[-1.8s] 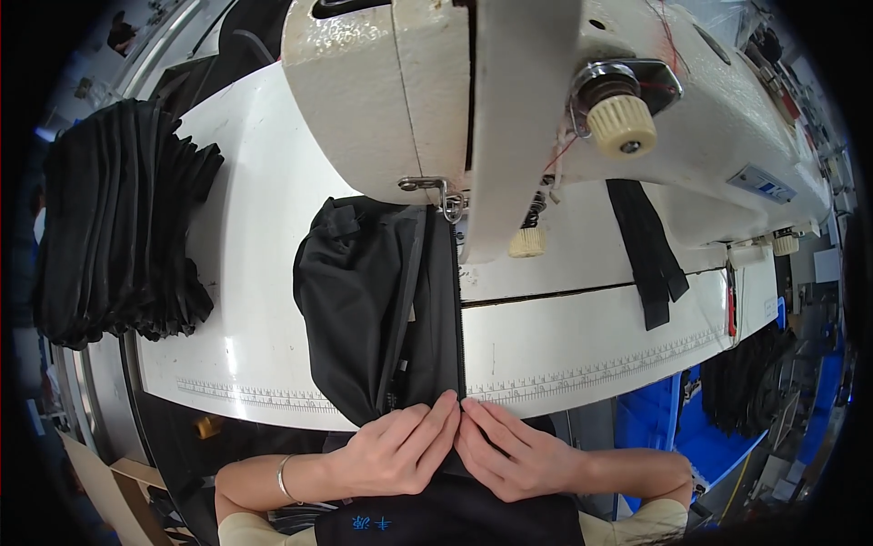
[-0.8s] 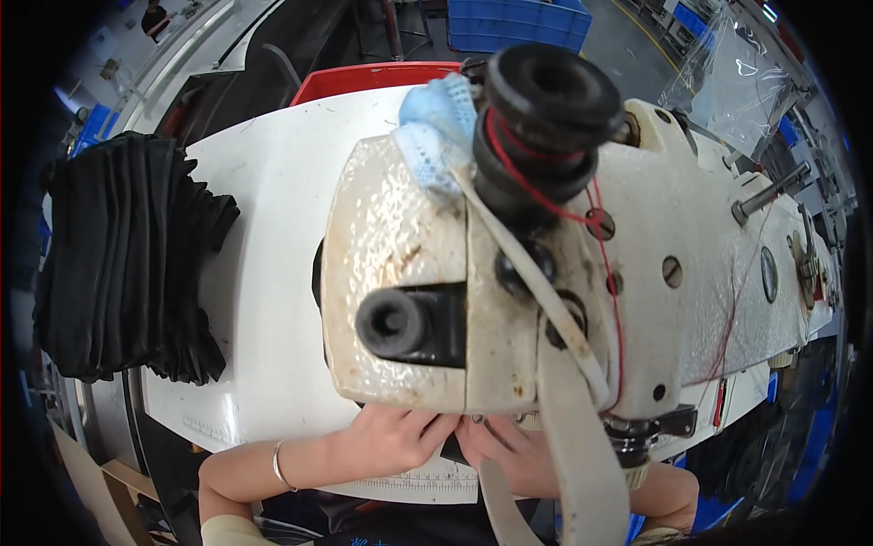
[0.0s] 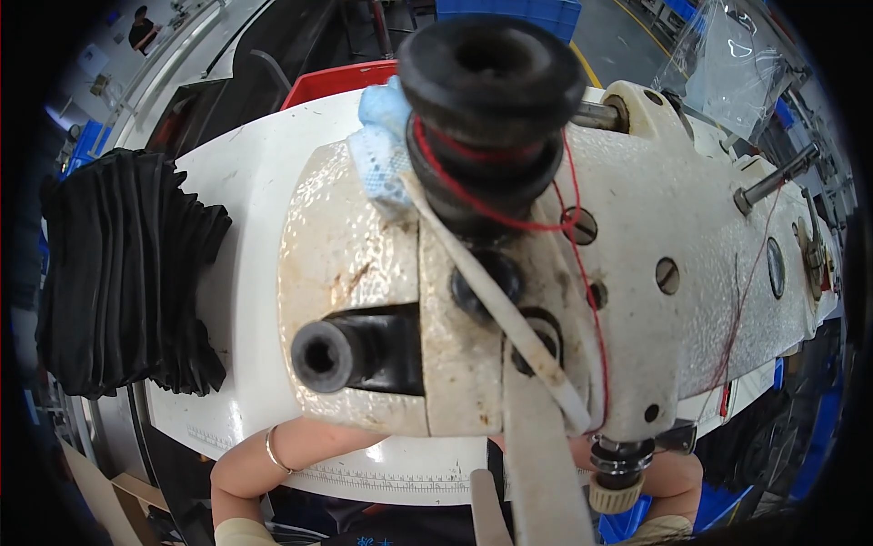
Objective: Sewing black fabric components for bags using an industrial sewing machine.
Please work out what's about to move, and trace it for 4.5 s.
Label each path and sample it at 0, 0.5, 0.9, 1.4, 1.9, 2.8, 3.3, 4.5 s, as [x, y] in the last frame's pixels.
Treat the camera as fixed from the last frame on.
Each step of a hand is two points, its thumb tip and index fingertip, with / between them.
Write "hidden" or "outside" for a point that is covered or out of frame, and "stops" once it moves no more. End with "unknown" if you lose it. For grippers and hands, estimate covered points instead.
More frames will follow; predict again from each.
black zippered fabric pouch: [315, 258] [323, 261] [330, 264] [338, 263] [329, 375] [288, 381] [294, 317] [321, 348]
black fabric binding strip: hidden [504, 435] [495, 458] [511, 451] [440, 440] [432, 416] [440, 449] [459, 440]
left hand: [410, 400]/[430, 384] [426, 404]/[451, 380] [422, 385]/[449, 364] [408, 369]/[410, 354] [351, 410]/[358, 402] [403, 367]/[405, 354] [420, 327]/[446, 286] [238, 414]/[258, 397]
right hand: [480, 422]/[474, 407] [483, 359]/[492, 356] [506, 384]/[470, 374] [478, 400]/[458, 375] [428, 410]/[436, 402] [462, 447]/[440, 434] [476, 410]/[466, 400] [381, 359]/[386, 338]

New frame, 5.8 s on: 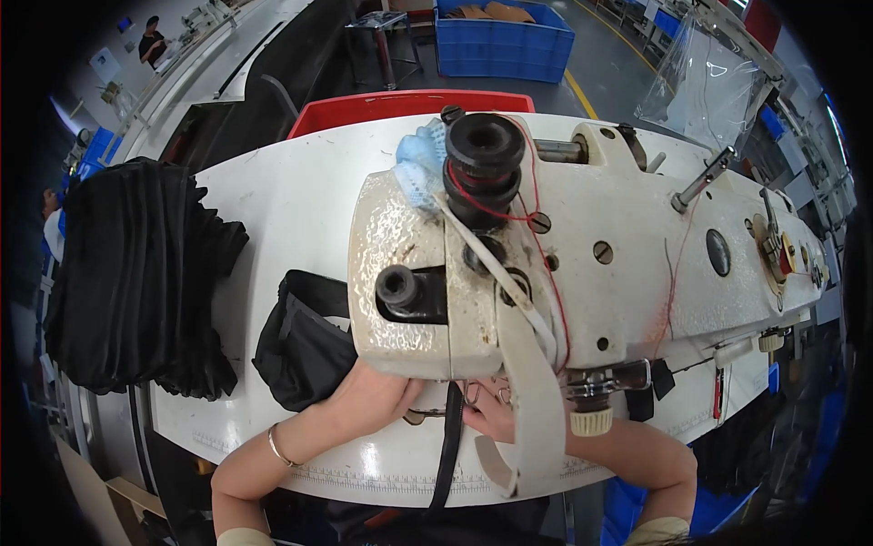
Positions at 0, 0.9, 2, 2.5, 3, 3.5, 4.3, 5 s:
black zippered fabric pouch: [314, 341] [286, 344] [290, 353] [293, 366] [295, 339] [301, 330] [314, 331] [326, 324]
black fabric binding strip: [452, 437] hidden [452, 452] [445, 448] [451, 455] [447, 443] [450, 441] [447, 426]
left hand: [423, 382]/[427, 356] [413, 388]/[430, 368] [420, 395]/[439, 378] [417, 399]/[432, 380] [423, 401]/[440, 381] [424, 385]/[441, 366] [427, 386]/[446, 369] [427, 370]/[437, 353]
right hand: [469, 397]/[448, 373] [480, 421]/[464, 391] [457, 424]/[455, 394] [467, 416]/[454, 400] [459, 409]/[462, 398] [462, 425]/[448, 404] [481, 407]/[472, 401] [486, 394]/[473, 375]

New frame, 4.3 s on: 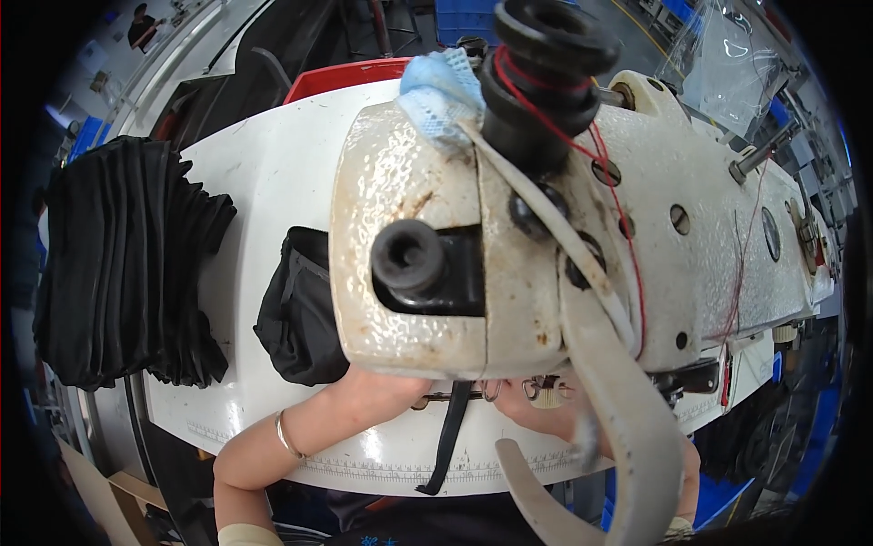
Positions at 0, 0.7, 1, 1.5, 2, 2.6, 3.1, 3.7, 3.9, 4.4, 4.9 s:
black zippered fabric pouch: [303, 311] [315, 303] [318, 302] [328, 322] [298, 359] [284, 344] [391, 390] [359, 354] [392, 396] [398, 393] [386, 389]
black fabric binding strip: [452, 426] [448, 410] [448, 413] [439, 426] [455, 436] [452, 426] [466, 413] [468, 390] [466, 398] [471, 396] [467, 389]
left hand: [426, 366]/[445, 349] [425, 350]/[436, 332] [441, 359]/[445, 339] [430, 377]/[451, 351] [426, 401]/[449, 380] [421, 380]/[440, 368] [424, 498]/[424, 491] [306, 432]/[344, 410] [427, 489]/[438, 474] [443, 482]/[455, 462] [436, 455]/[454, 431]
right hand: [484, 389]/[473, 382] [488, 374]/[475, 354] [501, 366]/[492, 349] [486, 387]/[475, 371] [476, 425]/[451, 395] [487, 392]/[474, 372] [485, 481]/[472, 466] [492, 479]/[481, 468] [489, 483]/[480, 470] [491, 480]/[483, 471] [493, 465]/[482, 442]

